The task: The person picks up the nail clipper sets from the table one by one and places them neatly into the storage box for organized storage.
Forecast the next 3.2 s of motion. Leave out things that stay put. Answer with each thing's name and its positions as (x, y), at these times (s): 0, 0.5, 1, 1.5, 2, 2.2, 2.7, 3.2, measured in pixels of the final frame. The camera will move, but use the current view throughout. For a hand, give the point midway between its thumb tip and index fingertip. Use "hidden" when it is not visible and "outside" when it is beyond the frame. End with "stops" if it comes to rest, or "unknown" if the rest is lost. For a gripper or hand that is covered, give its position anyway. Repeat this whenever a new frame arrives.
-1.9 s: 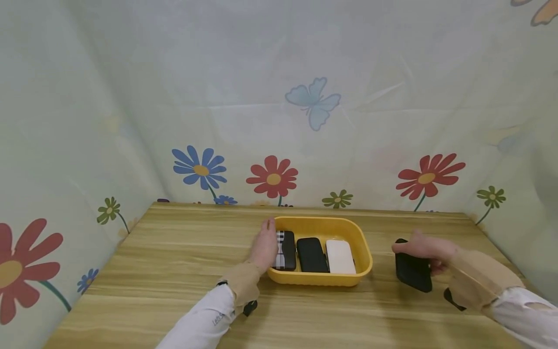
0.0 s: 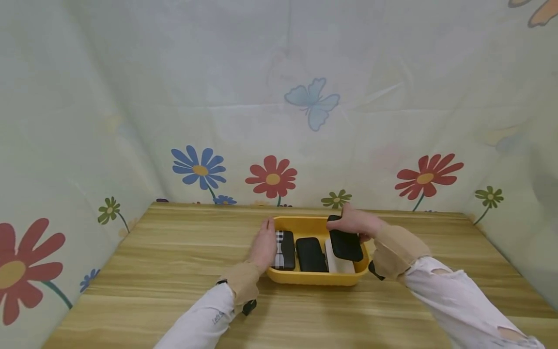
black nail clipper case: (345, 240) (330, 242) (318, 246) (313, 251) stops
right hand: (337, 216) (324, 215) (311, 222) (307, 225) (306, 229) stops

